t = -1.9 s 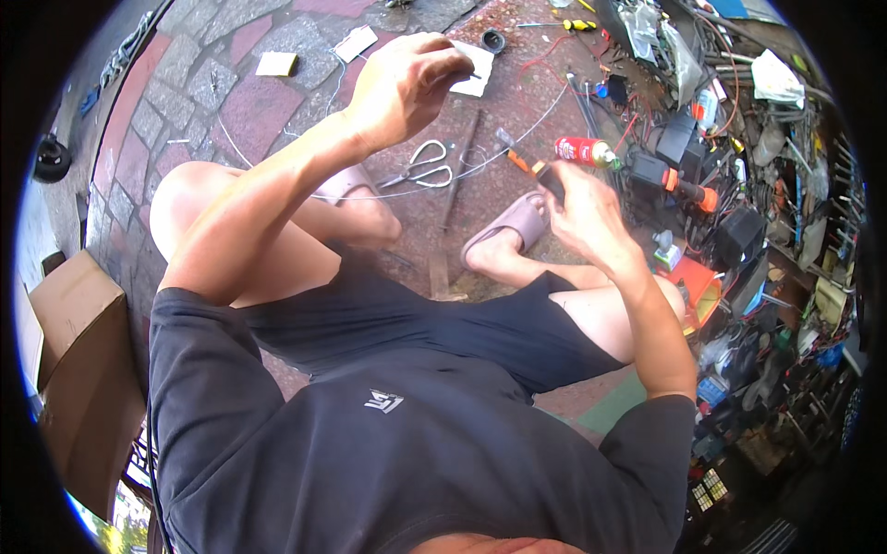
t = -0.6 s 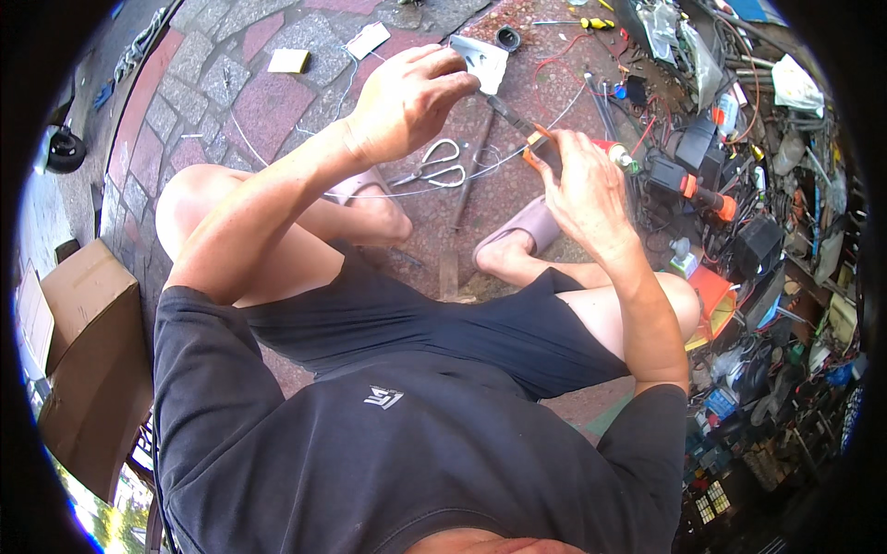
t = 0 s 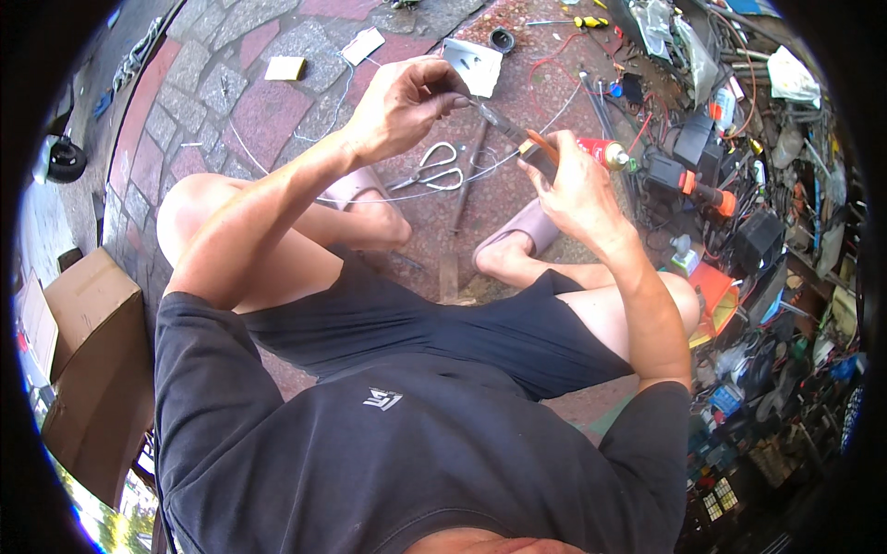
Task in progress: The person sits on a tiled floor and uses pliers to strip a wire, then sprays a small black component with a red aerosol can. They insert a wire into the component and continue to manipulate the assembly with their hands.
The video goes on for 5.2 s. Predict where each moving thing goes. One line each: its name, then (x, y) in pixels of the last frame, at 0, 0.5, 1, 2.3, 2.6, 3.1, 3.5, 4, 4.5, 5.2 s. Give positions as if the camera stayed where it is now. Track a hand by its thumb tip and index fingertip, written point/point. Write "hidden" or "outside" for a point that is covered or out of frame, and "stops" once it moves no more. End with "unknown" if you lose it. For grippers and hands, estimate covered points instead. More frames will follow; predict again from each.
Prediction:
orange-handled pliers: (525, 143) (530, 147) (538, 144) (545, 142) (548, 143) (543, 147) (536, 147) (534, 149) stops
left hand: (464, 101)/(466, 98) (466, 105)/(460, 111) (463, 92)/(456, 108) (460, 86)/(458, 98) (460, 89)/(457, 102) (467, 100)/(465, 105) (464, 107)/(467, 100) (469, 106)/(465, 109) (469, 105)/(455, 125) (468, 115)/(461, 121)

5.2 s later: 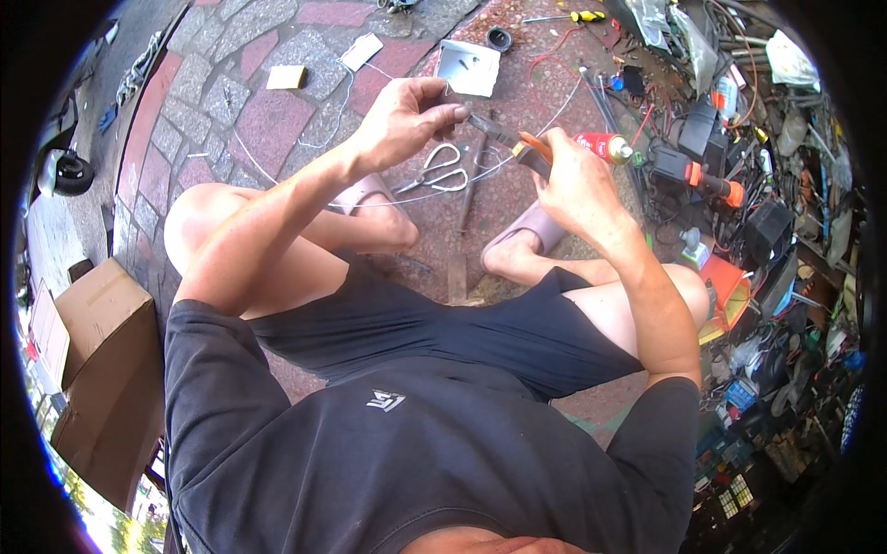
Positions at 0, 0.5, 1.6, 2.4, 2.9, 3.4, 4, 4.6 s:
orange-handled pliers: (518, 145) (518, 146) (538, 139) (473, 246) stops
red aerosol can: (599, 145) (599, 145) (599, 145) (599, 145) (599, 145) (609, 135) (640, 159) (520, 98)
small black component: (463, 112) (462, 113) (444, 94) (462, 43) (485, 61) (477, 55) outside outside
left hand: (465, 115)/(458, 121) (462, 112)/(456, 120) (440, 96)/(447, 96) (462, 52)/(463, 45) (486, 68)/(487, 58) (460, 61)/(478, 46) outside outside
right hand: (538, 169)/(550, 149) (537, 167)/(548, 147) (550, 165)/(564, 149) (470, 231)/(466, 245) (549, 159)/(572, 175) (601, 120)/(628, 130) (503, 108)/outside (465, 93)/outside

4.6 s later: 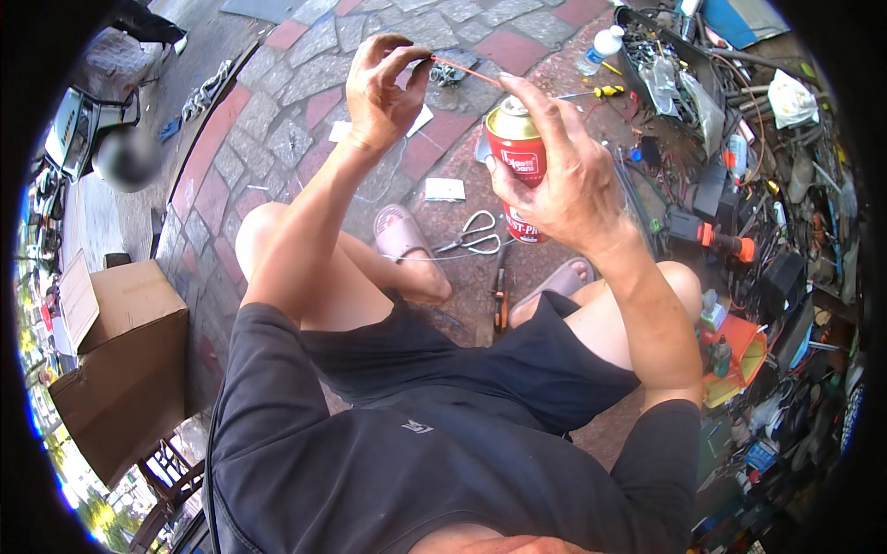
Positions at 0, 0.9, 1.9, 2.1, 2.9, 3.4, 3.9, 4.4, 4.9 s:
red aerosol can: (520, 163) (517, 168) (499, 156) (494, 155) (492, 155) (517, 167) (586, 210) (574, 208) (566, 199)
small black component: (428, 57) (424, 61) (422, 66) (419, 66) (412, 69) hidden hidden hidden hidden
left hand: (425, 62)/(427, 50) (419, 64)/(425, 54) (413, 73)/(422, 60) (411, 72)/(418, 60) (405, 79)/(413, 66) (426, 108)/(433, 91) (509, 116)/(514, 103) (487, 119)/(496, 109) (473, 109)/(481, 94)
right hand: (498, 163)/(509, 78) (499, 161)/(506, 81) (482, 152)/(486, 76) (479, 153)/(484, 75) (474, 166)/(471, 90) (530, 142)/(542, 76) (591, 153)/(606, 103) (585, 155)/(602, 104) (578, 154)/(592, 107)

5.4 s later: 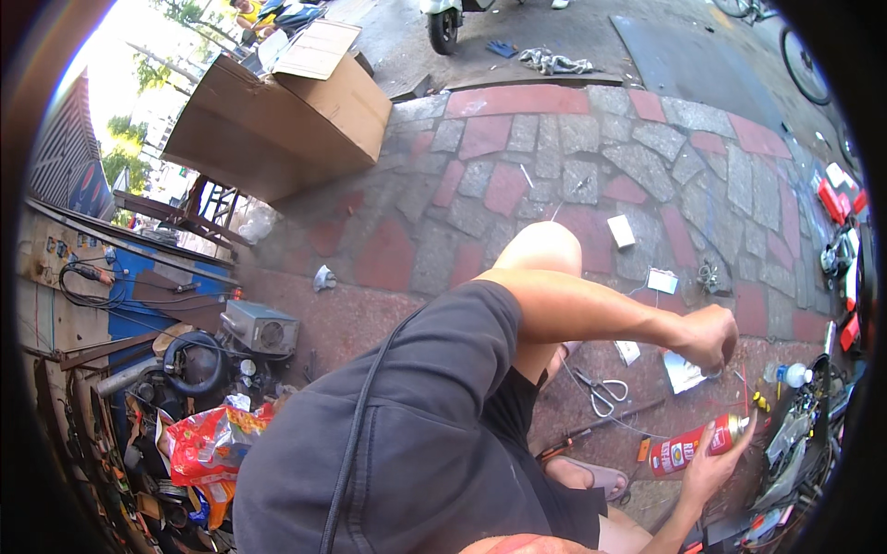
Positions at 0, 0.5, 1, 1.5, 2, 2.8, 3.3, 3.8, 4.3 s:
red aerosol can: (693, 447) (700, 432) (702, 431) (705, 432) (705, 428) stops
small black component: hidden hidden hidden hidden hidden (755, 346) (750, 332) (752, 331) (750, 295)
left hand: (712, 363)/(720, 362) (714, 412)/(723, 404) (711, 418)/(723, 405) (717, 435)/(728, 420) (713, 429)/(723, 418) (760, 339)/(760, 335) (754, 327)/(756, 323) (751, 324)/(754, 320) (748, 287)/(751, 281)
right hand: (719, 425)/(757, 411) (728, 418)/(769, 405) (733, 415)/(771, 410) (730, 417)/(768, 413) (731, 413)/(770, 406) (724, 405)/(764, 393) (721, 400)/(763, 386) stops

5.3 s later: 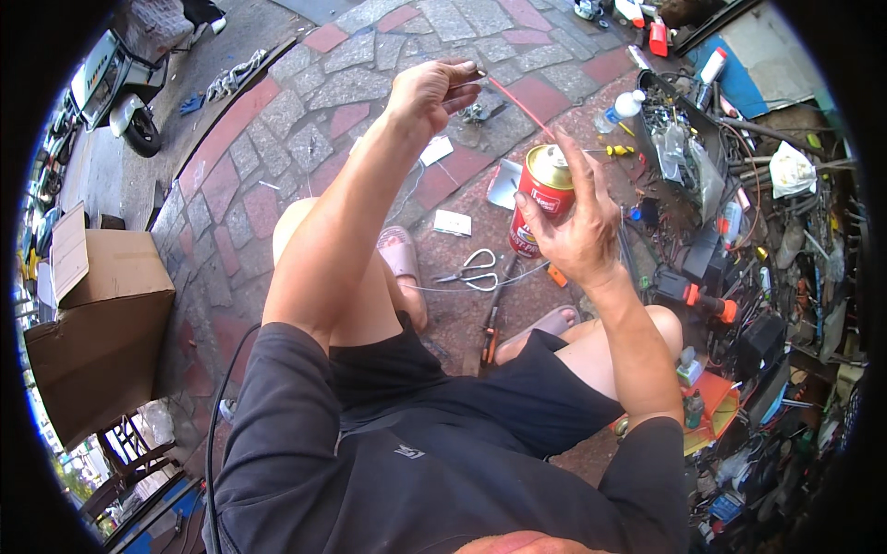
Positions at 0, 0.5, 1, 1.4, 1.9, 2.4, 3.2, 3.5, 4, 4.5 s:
small black component: (481, 72) (484, 74) (486, 78) (487, 78) (492, 82) stops
left hand: (467, 64)/(469, 63) (472, 65)/(474, 67) (475, 67)/(476, 66) (477, 68)/(477, 69) (477, 71)/(476, 71) (483, 70)/(483, 69) stops
right hand: (525, 196)/(565, 132) (522, 196)/(561, 130) (519, 196)/(555, 130) (521, 196)/(555, 130) (521, 195)/(559, 129) (522, 195)/(560, 130) (518, 198)/(551, 132) stops

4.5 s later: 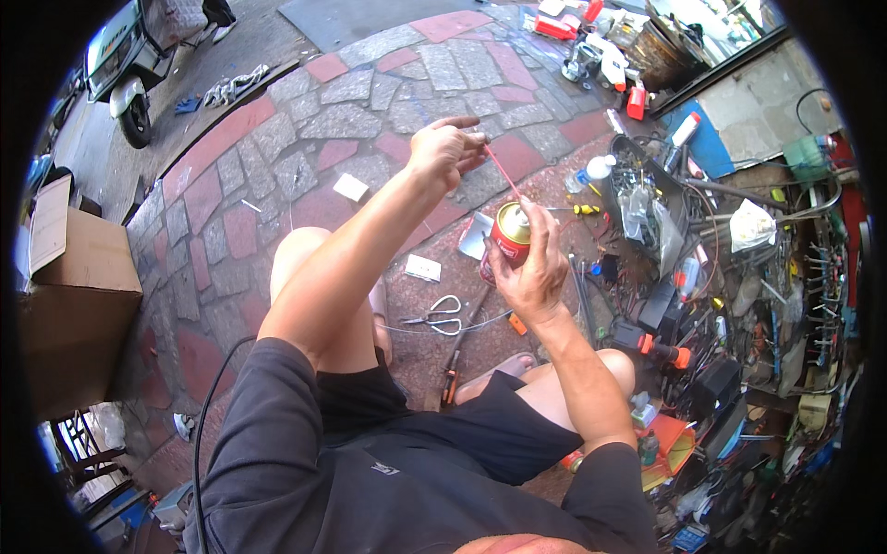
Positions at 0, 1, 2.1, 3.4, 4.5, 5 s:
red aerosol can: (510, 241) (494, 229) (524, 244) hidden hidden (537, 335)
small black component: (485, 143) (472, 137) (434, 121) (476, 213) (511, 226) (510, 225)
left hand: (478, 136)/(474, 121) (467, 132)/(466, 119) (431, 135)/(438, 120) (472, 202)/(471, 202) (499, 249)/(504, 234) (508, 237)/(497, 233)
right hand: (495, 244)/(528, 199) (483, 232)/(513, 183) (508, 241)/(555, 191) (541, 269)/(555, 257) (528, 232)/(513, 247) (522, 234)/(515, 239)

